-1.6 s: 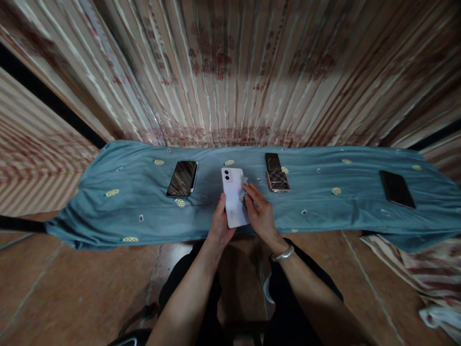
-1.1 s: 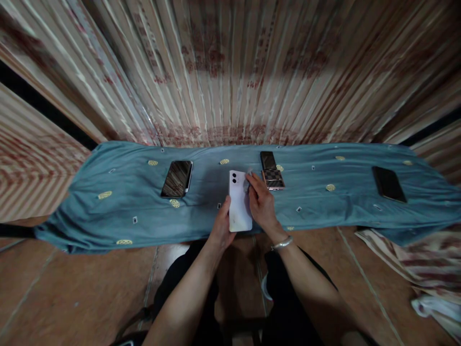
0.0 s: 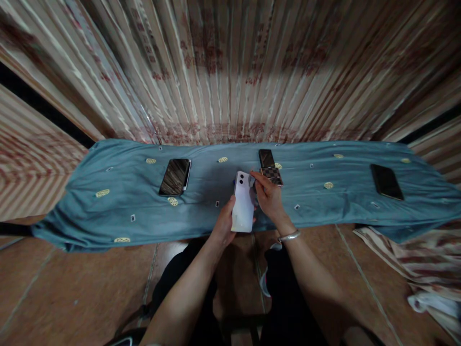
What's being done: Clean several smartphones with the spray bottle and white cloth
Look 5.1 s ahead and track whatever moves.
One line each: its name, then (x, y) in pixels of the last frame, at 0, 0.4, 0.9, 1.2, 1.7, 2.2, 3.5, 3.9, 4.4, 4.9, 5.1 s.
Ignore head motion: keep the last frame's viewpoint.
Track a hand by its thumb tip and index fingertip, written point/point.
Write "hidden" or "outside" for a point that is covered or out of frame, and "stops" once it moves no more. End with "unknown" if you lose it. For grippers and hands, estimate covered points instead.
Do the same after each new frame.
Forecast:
white-backed smartphone: (243, 202) (240, 199) (229, 192) (228, 190) (233, 185) (222, 190) hidden (244, 205) (242, 204) (239, 200) (236, 199)
small white cloth: (253, 186) (255, 192) (243, 201) (243, 206) (245, 201) (233, 203) (227, 203) (240, 186) (247, 186) (246, 188) (243, 192)
left hand: (234, 196)/(247, 196) (231, 192)/(242, 190) (217, 186)/(230, 183) (218, 186)/(229, 185) (237, 192)/(225, 181) (229, 187)/(227, 190) unknown
right hand: (255, 182)/(247, 174) (253, 182)/(250, 179) (240, 198)/(238, 193) (238, 204)/(238, 201) (248, 198)/(244, 191) (236, 210)/(227, 196) (237, 215)/(223, 198) (246, 199)/(237, 180) (250, 192)/(246, 174) (248, 197)/(243, 181) (247, 200)/(240, 184)

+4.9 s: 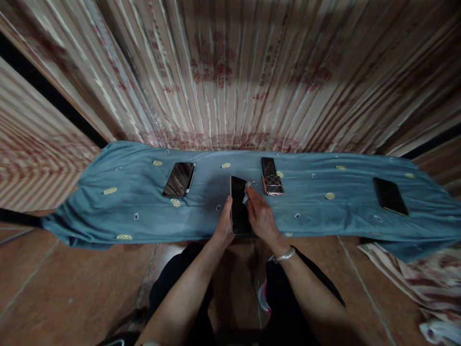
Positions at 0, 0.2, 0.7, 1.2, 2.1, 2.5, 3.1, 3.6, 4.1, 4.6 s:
white-backed smartphone: (240, 205) (237, 203) (229, 200) (220, 196) (223, 200) (230, 198) (239, 205) (241, 204) (239, 204) (229, 207)
small white cloth: (247, 193) (244, 197) (238, 203) (233, 210) (220, 215) (228, 205) (239, 191) hidden hidden hidden
left hand: (233, 194)/(246, 195) (229, 193)/(243, 193) (220, 190)/(231, 193) (210, 187)/(225, 191) (209, 189)/(231, 196) (221, 192)/(235, 198) (238, 202)/(246, 203) (242, 205)/(249, 210) (237, 204)/(245, 210) (226, 200)/(235, 203)
right hand: (249, 202)/(244, 186) (247, 205)/(241, 189) (243, 213)/(235, 198) (239, 219)/(229, 204) (227, 227)/(216, 211) (234, 216)/(223, 198) (244, 202)/(239, 181) (249, 199)/(244, 179) (248, 198)/(243, 180) (239, 203)/(232, 189)

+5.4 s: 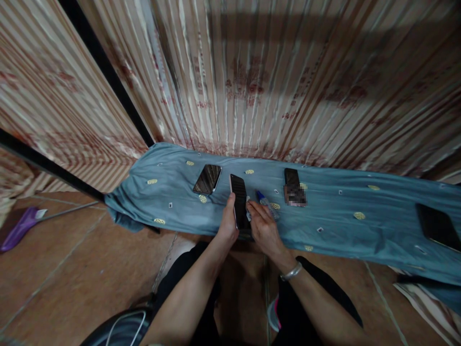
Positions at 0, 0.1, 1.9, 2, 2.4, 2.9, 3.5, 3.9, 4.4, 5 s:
white-backed smartphone: (239, 201) (236, 200) hidden (253, 208) (260, 211) (262, 207) (255, 212) (255, 210) (250, 206) (238, 195)
small white cloth: (249, 210) (247, 212) (253, 205) (253, 205) (263, 197) (267, 190) (269, 196) (266, 200) (258, 206) (252, 217)
right hand: (253, 216)/(244, 202) (252, 220)/(242, 204) (258, 217)/(252, 198) (259, 217)/(253, 198) (266, 210)/(266, 189) (270, 207)/(267, 186) (270, 205)/(266, 187) (268, 206)/(264, 190) (263, 212)/(255, 197) (256, 221)/(246, 207)

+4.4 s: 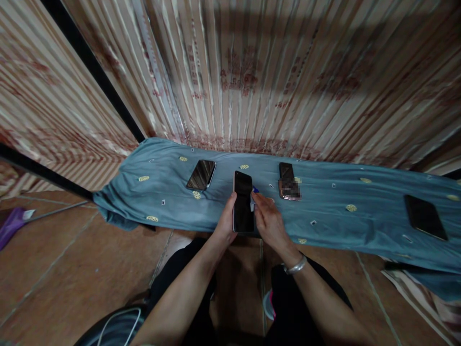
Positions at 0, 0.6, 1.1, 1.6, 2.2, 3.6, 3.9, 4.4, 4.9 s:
white-backed smartphone: (243, 202) (232, 191) (230, 191) (230, 191) (234, 192) (240, 197) (247, 198) (256, 203) (256, 204)
small white cloth: (252, 202) (246, 213) (243, 217) (240, 213) (235, 212) (244, 210) (250, 197) (258, 191) (260, 192)
left hand: (236, 193)/(250, 195) (222, 184)/(233, 179) (219, 183)/(237, 181) (221, 184)/(237, 184) (222, 187)/(242, 193) (236, 194)/(241, 188) (249, 202)/(249, 191) (257, 211)/(257, 199) (258, 212)/(261, 199)
right hand: (256, 208)/(249, 192) (250, 216)/(239, 203) (249, 217)/(238, 207) (246, 217)/(235, 207) (241, 220)/(228, 207) (244, 211)/(240, 197) (249, 203)/(246, 191) (260, 193)/(257, 182) (262, 192)/(257, 182)

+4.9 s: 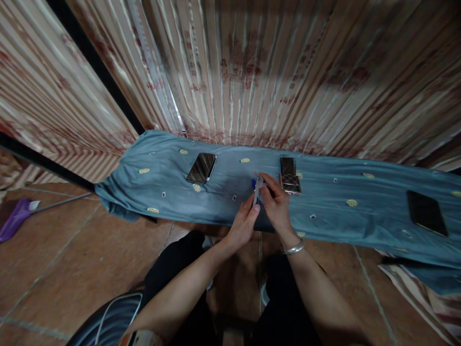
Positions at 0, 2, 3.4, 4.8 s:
white-backed smartphone: (256, 197) hidden (241, 192) (252, 202)
small white cloth: (259, 185) (252, 201) (241, 200) (255, 186)
right hand: (262, 185)/(257, 174) (250, 196)/(253, 204) (245, 207)/(238, 192) (260, 198)/(254, 178)

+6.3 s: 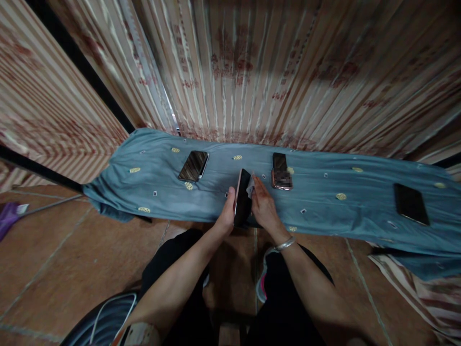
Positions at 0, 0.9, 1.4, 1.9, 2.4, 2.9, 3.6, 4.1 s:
white-backed smartphone: (243, 197) (233, 190) (229, 189) (223, 186) (224, 187) (228, 189) (235, 189) (244, 202)
small white cloth: (250, 186) (241, 194) (238, 196) (236, 202) (231, 203) (227, 204) (233, 195) (245, 182)
left hand: (233, 185)/(253, 190) (222, 181)/(239, 178) (221, 182)/(235, 178) (213, 179)/(230, 177) (213, 181)/(234, 181) (215, 183)/(240, 183) (226, 187)/(239, 182) (239, 191)/(249, 188)
right hand: (254, 192)/(251, 175) (244, 201)/(237, 186) (243, 204)/(234, 190) (241, 208)/(231, 196) (236, 210)/(227, 199) (231, 212)/(220, 201) (235, 204)/(228, 188) (246, 191)/(242, 175)

